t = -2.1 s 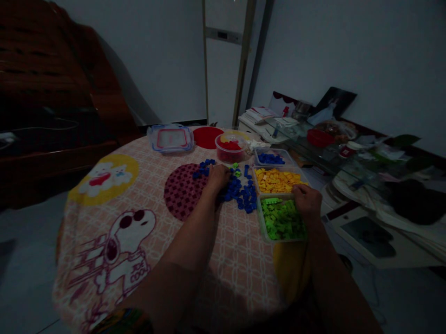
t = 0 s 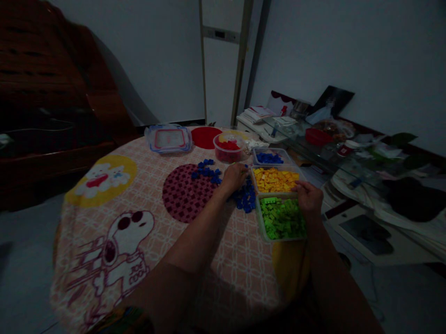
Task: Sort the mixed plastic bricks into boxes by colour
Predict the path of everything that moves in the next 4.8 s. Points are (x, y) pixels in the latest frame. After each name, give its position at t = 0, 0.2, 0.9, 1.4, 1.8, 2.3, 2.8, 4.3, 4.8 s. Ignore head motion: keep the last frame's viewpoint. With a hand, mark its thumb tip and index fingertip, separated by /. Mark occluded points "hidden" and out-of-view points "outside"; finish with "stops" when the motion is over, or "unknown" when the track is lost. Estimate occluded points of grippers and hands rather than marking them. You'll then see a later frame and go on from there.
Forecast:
green brick: (236, 174) (236, 174) (236, 174) (282, 189) hidden hidden hidden hidden hidden
left hand: (246, 174)/(249, 172) (269, 183)/(272, 180) (240, 176)/(242, 167) (241, 171)/(239, 167) (239, 170)/(240, 167) (273, 195)/(271, 199) (252, 176)/(250, 181) (207, 157)/(208, 157) (208, 157)/(208, 159)
right hand: (298, 185)/(293, 183) (298, 185)/(293, 183) (298, 186)/(293, 183) (282, 189)/(277, 188) (284, 190)/(281, 190) (291, 184)/(291, 187) (300, 184)/(295, 184) (312, 196)/(310, 197) (312, 205)/(306, 202)

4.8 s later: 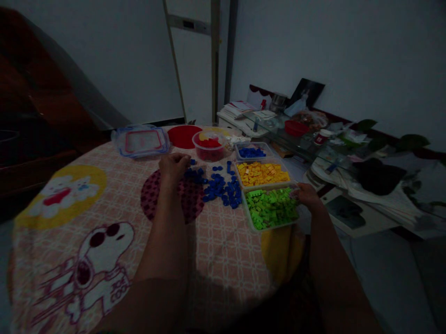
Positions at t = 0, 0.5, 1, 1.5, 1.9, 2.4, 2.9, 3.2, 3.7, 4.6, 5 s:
clear box of green bricks: (271, 207) (276, 207) (277, 207) (258, 202) stops
clear box of blue bricks: (252, 151) (252, 151) (252, 151) (252, 151) (250, 149) (249, 152) (239, 151) stops
left hand: (188, 157)/(189, 159) (187, 160)/(189, 161) (192, 162)/(195, 163) (191, 162)/(196, 165) (187, 161)/(192, 163) (188, 162)/(192, 164) (188, 161)/(193, 166) (189, 162)/(194, 164) (189, 162)/(194, 165) (186, 161)/(190, 162) (186, 161)/(190, 161)
right hand: (294, 193)/(289, 191) (300, 192)/(296, 189) (303, 189)/(300, 182) (247, 165)/(242, 160) (237, 158)/(231, 156) (239, 158)/(234, 154) (232, 155)/(228, 153) (227, 168)/(224, 171) (223, 170)/(223, 175) (220, 168)/(218, 169) (216, 173)/(213, 172)

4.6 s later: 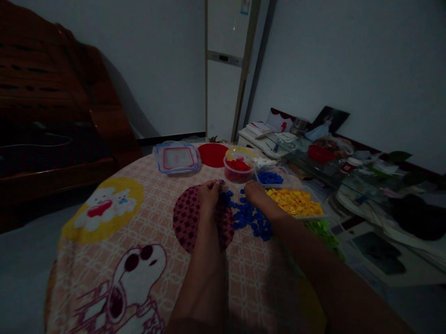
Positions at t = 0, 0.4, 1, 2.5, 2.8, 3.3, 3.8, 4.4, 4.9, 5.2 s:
pile of blue bricks: (245, 212) (245, 212) (243, 209) (233, 204) stops
left hand: (220, 182)/(222, 183) (220, 182)/(222, 182) (222, 183)/(224, 183) (206, 184)/(209, 183) stops
right hand: (250, 191)/(246, 192) (247, 197)/(242, 195) (253, 224)/(254, 213) (251, 199)/(249, 194) (250, 196)/(245, 190) (248, 189)/(243, 187) (245, 189)/(240, 188) (244, 188)/(240, 189) (243, 190)/(240, 190) (244, 186)/(241, 186)

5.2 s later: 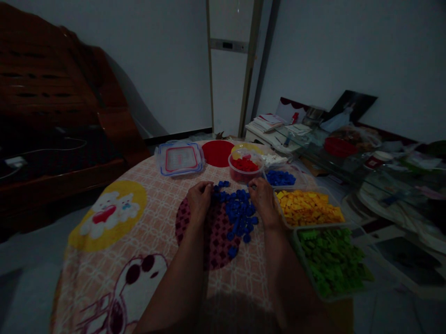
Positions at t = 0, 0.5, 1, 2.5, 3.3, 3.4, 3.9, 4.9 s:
right hand: (251, 187)/(247, 187) (265, 177)/(260, 176) (261, 195)/(254, 193) (249, 192)/(249, 194) (278, 177)/(282, 166) (270, 178)/(268, 172) (254, 191)/(252, 188) (279, 179)/(279, 168)

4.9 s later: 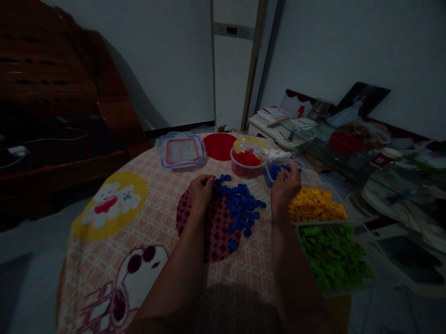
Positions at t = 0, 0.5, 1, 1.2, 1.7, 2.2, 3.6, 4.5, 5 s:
pile of blue bricks: (240, 204) (240, 208) (236, 205) (234, 204) (233, 202) (233, 202) (224, 193) (223, 192) (225, 196)
left hand: (212, 178)/(215, 177) (255, 218)/(256, 201) (238, 198)/(242, 191) (230, 187)/(234, 185) (215, 181)/(219, 177) (212, 181)/(217, 177) (202, 177)/(204, 172) (203, 178)/(205, 173) (205, 180)/(206, 175)
right hand: (282, 174)/(282, 163) (262, 186)/(260, 189) unknown

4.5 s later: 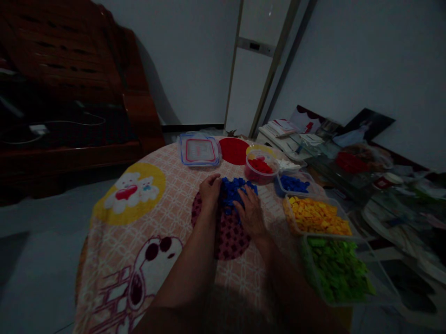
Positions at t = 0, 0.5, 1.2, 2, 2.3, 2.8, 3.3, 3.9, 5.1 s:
right hand: (236, 201)/(237, 190) (256, 191)/(257, 192) (292, 182)/(290, 174) (255, 199)/(250, 194) (254, 198)/(253, 197) (280, 181)/(279, 177) (277, 180)/(273, 177) (248, 196)/(247, 197) (267, 178)/(263, 178)

